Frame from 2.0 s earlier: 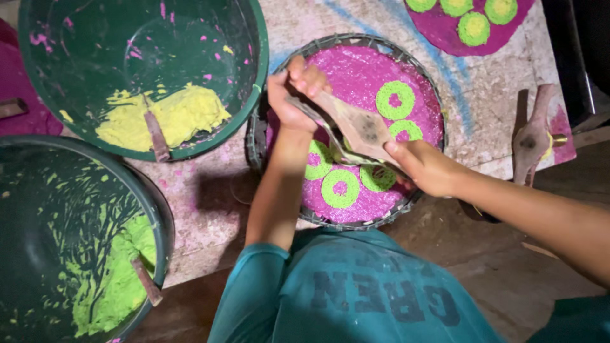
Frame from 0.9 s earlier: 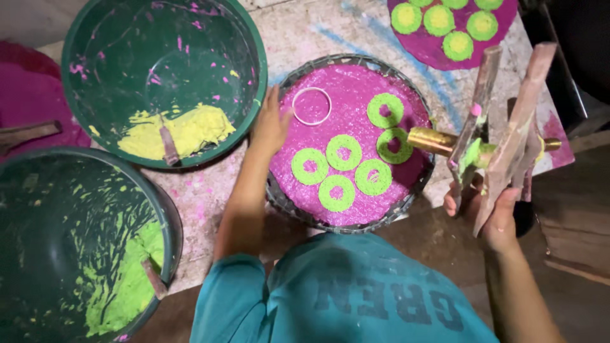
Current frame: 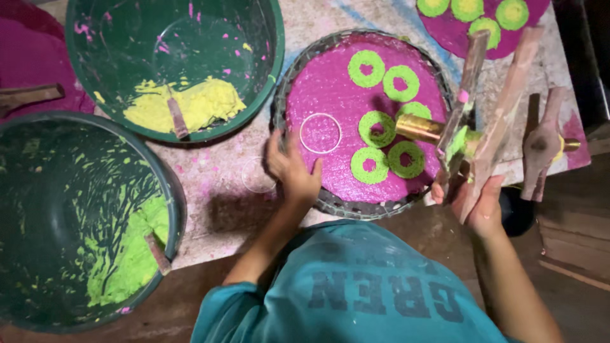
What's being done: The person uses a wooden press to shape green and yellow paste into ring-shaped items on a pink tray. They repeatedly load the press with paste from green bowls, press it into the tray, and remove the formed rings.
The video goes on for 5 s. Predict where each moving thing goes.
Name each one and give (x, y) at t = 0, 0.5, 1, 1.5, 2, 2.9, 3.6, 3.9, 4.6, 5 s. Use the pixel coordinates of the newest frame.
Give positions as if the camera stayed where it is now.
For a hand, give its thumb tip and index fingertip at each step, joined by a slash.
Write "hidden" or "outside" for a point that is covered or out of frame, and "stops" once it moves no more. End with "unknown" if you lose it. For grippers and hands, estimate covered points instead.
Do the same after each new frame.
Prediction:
wooden press with brass nozzle: (474, 143) (489, 157) (498, 157) (490, 157) (483, 149) (422, 138) (318, 129) (325, 119) (382, 121) (440, 140)
round basket tray with pink liner: (365, 124) (364, 112) (366, 117) (368, 127) (360, 105) (355, 109) stops
thin white ring mold: (320, 133) (320, 133) (320, 133) (320, 133) (320, 133) (319, 139) (314, 145) (313, 147) (313, 147) (330, 144)
left hand: (322, 157)/(296, 136) (316, 168)/(316, 155) (311, 171)/(274, 154) (294, 151)/(299, 143) (290, 138)/(278, 130) (344, 153)/(311, 99) (226, 90)/(250, 102) (245, 81)/(262, 97) (304, 108)/(315, 97) (337, 166)/(320, 116)
right hand: (508, 178)/(446, 158) (513, 194)/(452, 175) (519, 198)/(458, 173) (512, 196)/(455, 167) (505, 192)/(449, 167) (454, 167)/(408, 172) (346, 132)/(371, 159) (353, 125)/(373, 134) (422, 132)/(424, 156) (471, 165)/(440, 181)

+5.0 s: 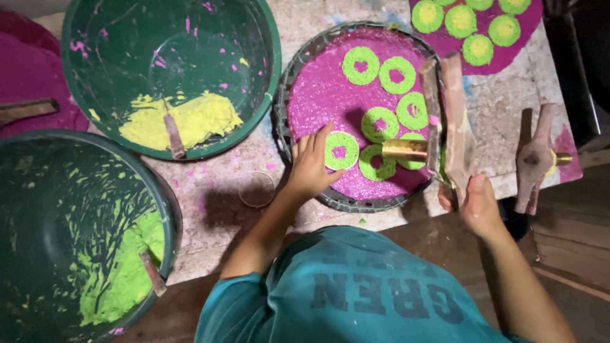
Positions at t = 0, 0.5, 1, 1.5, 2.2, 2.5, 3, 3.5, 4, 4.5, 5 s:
wooden press with brass nozzle: (448, 151) (465, 153) (484, 159) (427, 184) outside outside outside outside outside outside outside
thin white ring mold: (339, 152) (340, 150) (336, 98) stops
wooden spatula with green paste: (152, 272) (152, 272) (152, 272) (152, 272) (152, 272) (135, 273) (108, 275) (130, 224) (129, 253) (77, 314) outside
left hand: (344, 173)/(329, 123) (343, 173)/(333, 127) (341, 122)/(333, 70) (405, 197)/(420, 151) (298, 323)/(323, 298) (118, 318)/(138, 292) (6, 306)/outside outside outside outside outside
right hand: (480, 176)/(446, 191) (492, 185)/(448, 189) (505, 194)/(461, 190) (446, 224)/(444, 197) outside outside (69, 312)/(67, 290) (106, 251)/(113, 244) (103, 284)/(109, 276) outside outside

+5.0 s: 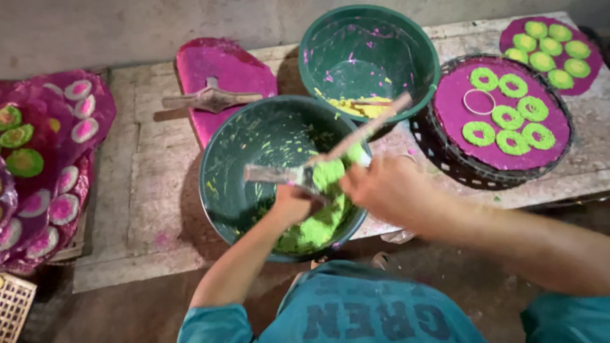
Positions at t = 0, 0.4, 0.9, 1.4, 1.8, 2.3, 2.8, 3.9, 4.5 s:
wooden press with brass nozzle: (310, 171) (315, 178) (320, 173) (310, 170) (315, 171) (273, 132) (273, 123) (481, 175) (592, 143)
wooden spatula with green paste: (341, 177) (353, 183) (353, 179) (369, 171) (341, 185) (319, 176) (320, 160) (320, 198) (320, 198)
left hand: (341, 194)/(331, 159) (332, 192)/(328, 157) (330, 181)/(323, 141) (321, 173)/(307, 132) (326, 175)/(320, 144) (297, 139)/(264, 107) (301, 139)/(267, 104) (464, 202)/(459, 182) (564, 174)/(555, 158)
right hand: (371, 186)/(369, 181) (400, 201)/(388, 187) (397, 201)/(394, 192) (438, 197)/(419, 176) (374, 198)/(366, 188) (340, 198)/(329, 172) (343, 185)/(334, 162) (591, 185)/(587, 153) outside

